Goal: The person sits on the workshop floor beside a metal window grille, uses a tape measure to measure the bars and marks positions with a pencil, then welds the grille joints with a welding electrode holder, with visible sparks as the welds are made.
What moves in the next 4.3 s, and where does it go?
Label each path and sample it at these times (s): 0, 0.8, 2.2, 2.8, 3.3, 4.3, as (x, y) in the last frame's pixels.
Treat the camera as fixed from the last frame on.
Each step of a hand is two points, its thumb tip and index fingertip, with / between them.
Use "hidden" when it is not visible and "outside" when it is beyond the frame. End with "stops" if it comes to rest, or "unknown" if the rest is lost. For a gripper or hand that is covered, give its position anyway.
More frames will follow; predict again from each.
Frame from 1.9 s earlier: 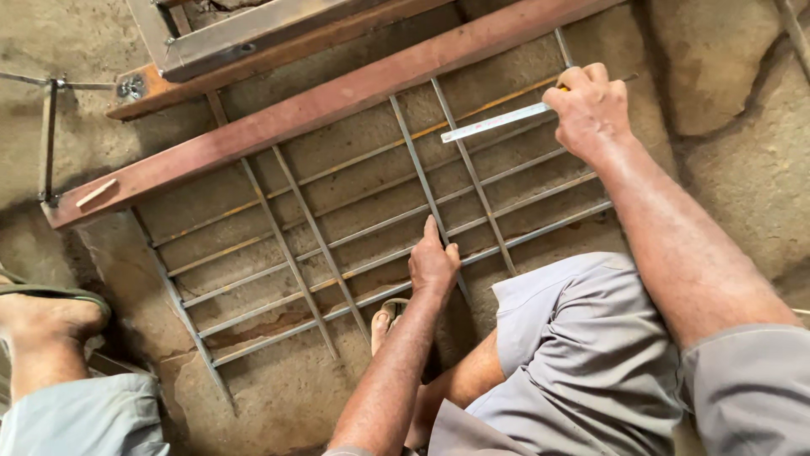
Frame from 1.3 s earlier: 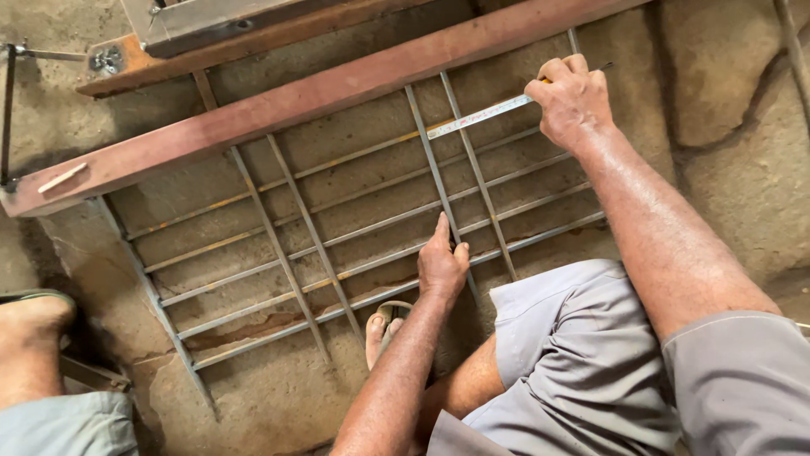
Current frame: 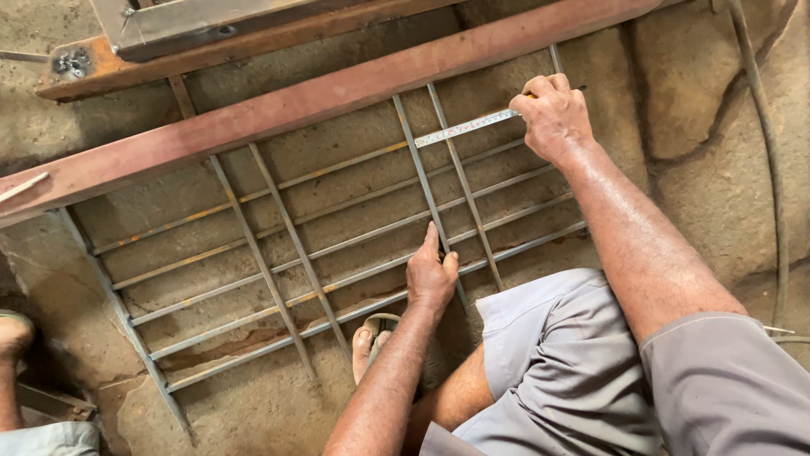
tape measure: (504, 115) (503, 116) (487, 146) (477, 123) (473, 125) (470, 123)
left hand: (454, 254)/(431, 222) (455, 257)/(432, 223) (314, 218)/(307, 209) (301, 232)/(296, 228) stops
right hand: (534, 116)/(516, 111) (535, 117)/(516, 111) (532, 137)/(513, 132) (514, 117)/(503, 119) (509, 121)/(492, 118) (507, 120)/(492, 116)

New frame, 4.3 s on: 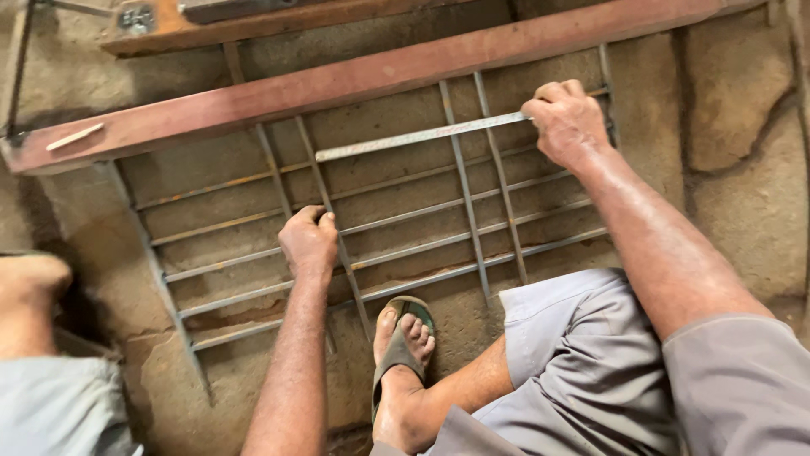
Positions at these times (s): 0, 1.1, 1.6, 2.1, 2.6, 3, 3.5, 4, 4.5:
tape measure: (506, 119) (441, 172) (379, 120) (370, 122) (370, 126) (370, 126) (371, 127) (370, 127) (485, 167)
left hand: (331, 212)/(325, 207) (289, 243)/(296, 248) (345, 252)/(330, 233) (344, 259)/(333, 239) (342, 264)/(332, 246) (341, 265)/(331, 247) (341, 265)/(331, 248) (341, 264)/(331, 247) (342, 256)/(332, 240)
right hand: (544, 119)/(529, 114) (479, 166)/(459, 165) (408, 121)/(395, 116) (396, 121)/(381, 116) (394, 125)/(380, 122) (395, 125)/(382, 122) (400, 126)/(382, 123) (397, 127)/(381, 122) (522, 170)/(506, 159)

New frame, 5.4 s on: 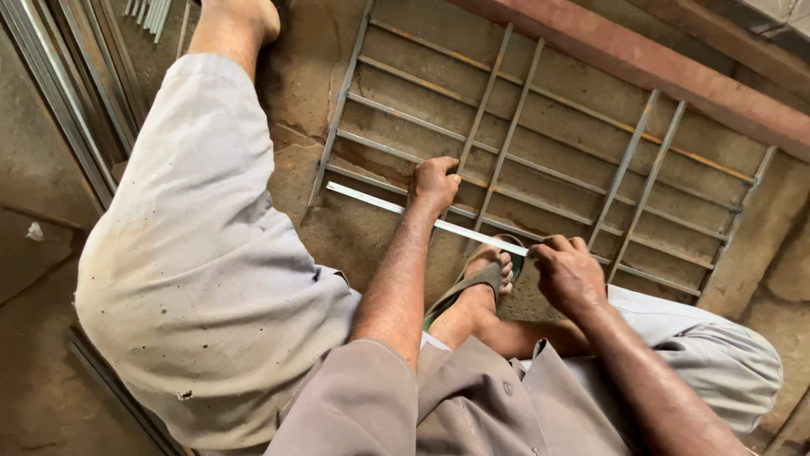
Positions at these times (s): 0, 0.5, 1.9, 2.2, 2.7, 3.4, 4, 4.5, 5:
tape measure: (516, 250) (508, 251) (505, 249) (505, 249) (506, 250) (540, 265) (591, 117) (561, 96) (558, 98)
left hand: (461, 174)/(457, 156) (461, 175)/(459, 157) (457, 177)/(455, 160) (457, 177)/(456, 160) (457, 178)/(456, 162) (459, 177)/(455, 160) (454, 178)/(452, 161) (455, 186)/(452, 169) (450, 191)/(449, 175)
right hand: (541, 265)/(532, 253) (530, 266)/(521, 255) (527, 263)/(519, 251) (527, 263)/(519, 252) (526, 265)/(519, 252) (586, 281)/(569, 262) (613, 130)/(604, 120) (577, 103)/(571, 92) (577, 106)/(569, 93)

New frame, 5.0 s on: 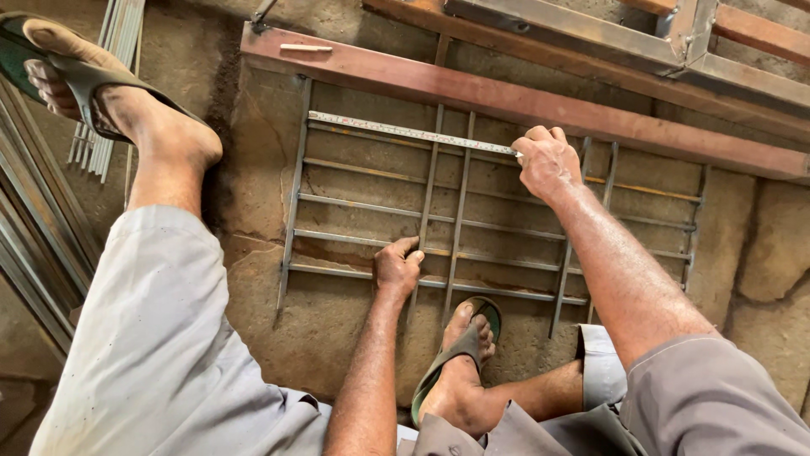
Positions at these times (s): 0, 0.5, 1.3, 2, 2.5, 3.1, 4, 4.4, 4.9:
tape measure: (504, 151) (510, 249) (464, 342) (481, 354) (515, 366) stops
welding electrode holder with pink tip: hidden hidden outside outside outside outside (646, 428) (541, 266) (492, 237)
left hand: (421, 253)/(417, 237) (416, 254)/(411, 245) (411, 244)/(409, 228) (401, 246)/(393, 228) (391, 241)/(380, 222) (394, 242)/(392, 209) (417, 234)/(415, 201) (417, 235)/(416, 199) (412, 243)/(415, 204)
right hand: (522, 159)/(511, 148) (538, 258)/(525, 247) (477, 359)/(467, 347) (495, 361)/(490, 338) outside outside outside/(663, 423) (536, 304)/(530, 299) (486, 257)/(483, 262)

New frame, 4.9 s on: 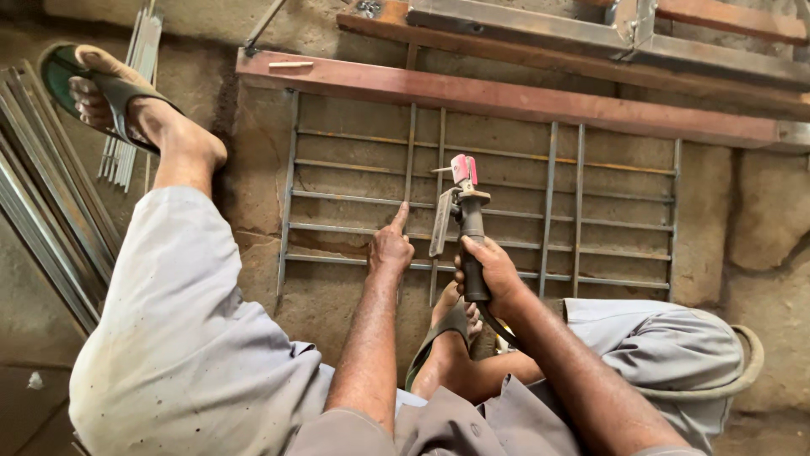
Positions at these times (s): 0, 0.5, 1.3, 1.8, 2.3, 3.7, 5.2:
welding electrode holder with pink tip: (471, 218) (464, 215) (464, 195) (463, 194) (462, 194) (471, 195) (476, 193)
right hand: (468, 238)/(466, 244) (457, 240)/(457, 235) (463, 215)/(458, 219) (464, 213)/(459, 219) (459, 217)/(454, 218) (461, 226)/(462, 213) (465, 224)/(468, 212)

